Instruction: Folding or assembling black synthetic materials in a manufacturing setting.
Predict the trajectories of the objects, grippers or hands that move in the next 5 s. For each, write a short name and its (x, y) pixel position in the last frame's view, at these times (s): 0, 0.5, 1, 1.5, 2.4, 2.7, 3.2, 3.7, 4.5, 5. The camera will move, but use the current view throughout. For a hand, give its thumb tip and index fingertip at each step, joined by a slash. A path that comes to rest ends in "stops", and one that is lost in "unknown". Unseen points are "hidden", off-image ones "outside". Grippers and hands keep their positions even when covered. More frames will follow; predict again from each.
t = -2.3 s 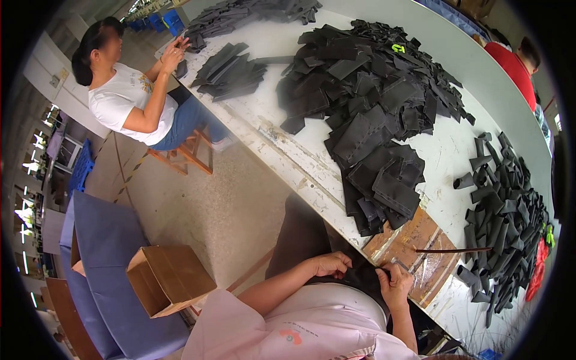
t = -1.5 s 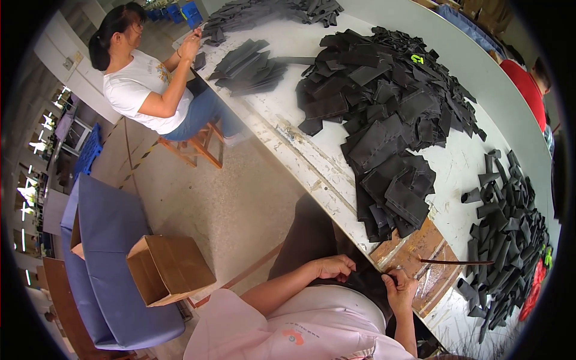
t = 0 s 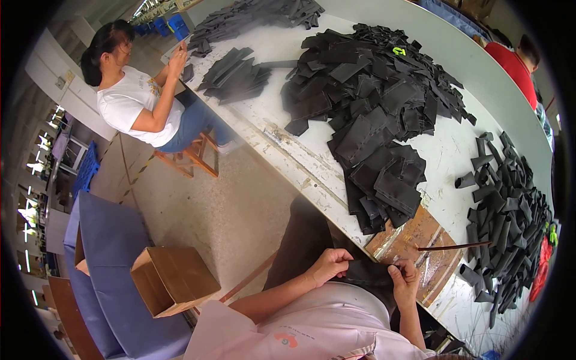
black fabric sleeve: (369, 274) (381, 262) (371, 247) (379, 253) (374, 251) (386, 266) (408, 276) (472, 240) (454, 242) (449, 242)
left hand: (351, 266)/(353, 265) (359, 255)/(362, 254) (364, 252)/(364, 250) (372, 255)/(375, 251) (362, 251)/(369, 242) (374, 275)/(376, 263) (407, 270)/(411, 263) (472, 227)/(479, 224) (457, 239)/(463, 220) (453, 237)/(454, 229)
right hand: (389, 268)/(393, 270) (410, 248)/(410, 250) (397, 247)/(409, 243) (380, 257)/(383, 252) (382, 258)/(378, 265) (393, 268)/(385, 273) (414, 271)/(414, 271) (487, 237)/(476, 250) (461, 235)/(447, 241) (438, 253)/(447, 252)

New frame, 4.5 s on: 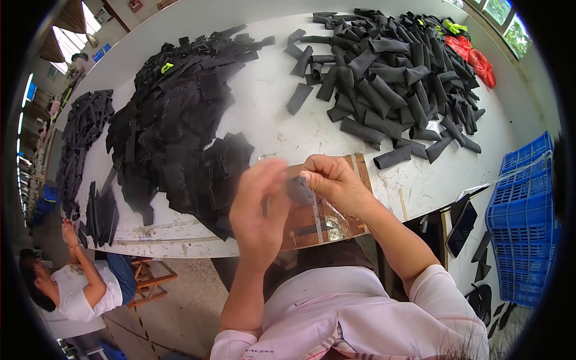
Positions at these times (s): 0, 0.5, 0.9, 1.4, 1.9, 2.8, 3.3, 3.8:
black fabric sleeve: (300, 190) (299, 192) (311, 176) (309, 189) (374, 113) hidden hidden hidden
black fabric sleeve: hidden hidden hidden hidden hidden (243, 241) (252, 249) (260, 243)
left hand: (290, 192)/(279, 168) (283, 195)/(280, 184) (327, 186)/(324, 188) (283, 185)/(289, 170) (214, 187)/(205, 178) (232, 251)/(231, 248) (240, 277)/(239, 260) (248, 264)/(250, 259)
right hand: (302, 173)/(303, 186) (306, 206)/(318, 192) (305, 203)/(312, 198) (315, 201)/(323, 196) (352, 140)/(347, 158) (239, 261)/(238, 262) (251, 244)/(252, 259) (256, 242)/(258, 258)

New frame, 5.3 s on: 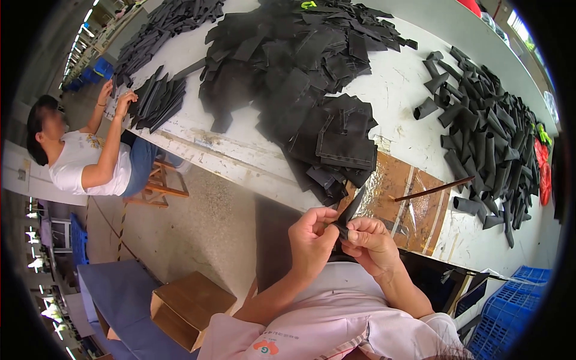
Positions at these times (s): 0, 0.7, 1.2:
black fabric sleeve: (347, 219) (364, 259) (369, 241)
left hand: (335, 225)/(336, 214) (348, 280)/(364, 242) (363, 257)/(364, 227)
right hand: (353, 231)/(350, 231) (366, 262)/(362, 261) (378, 240)/(374, 244)

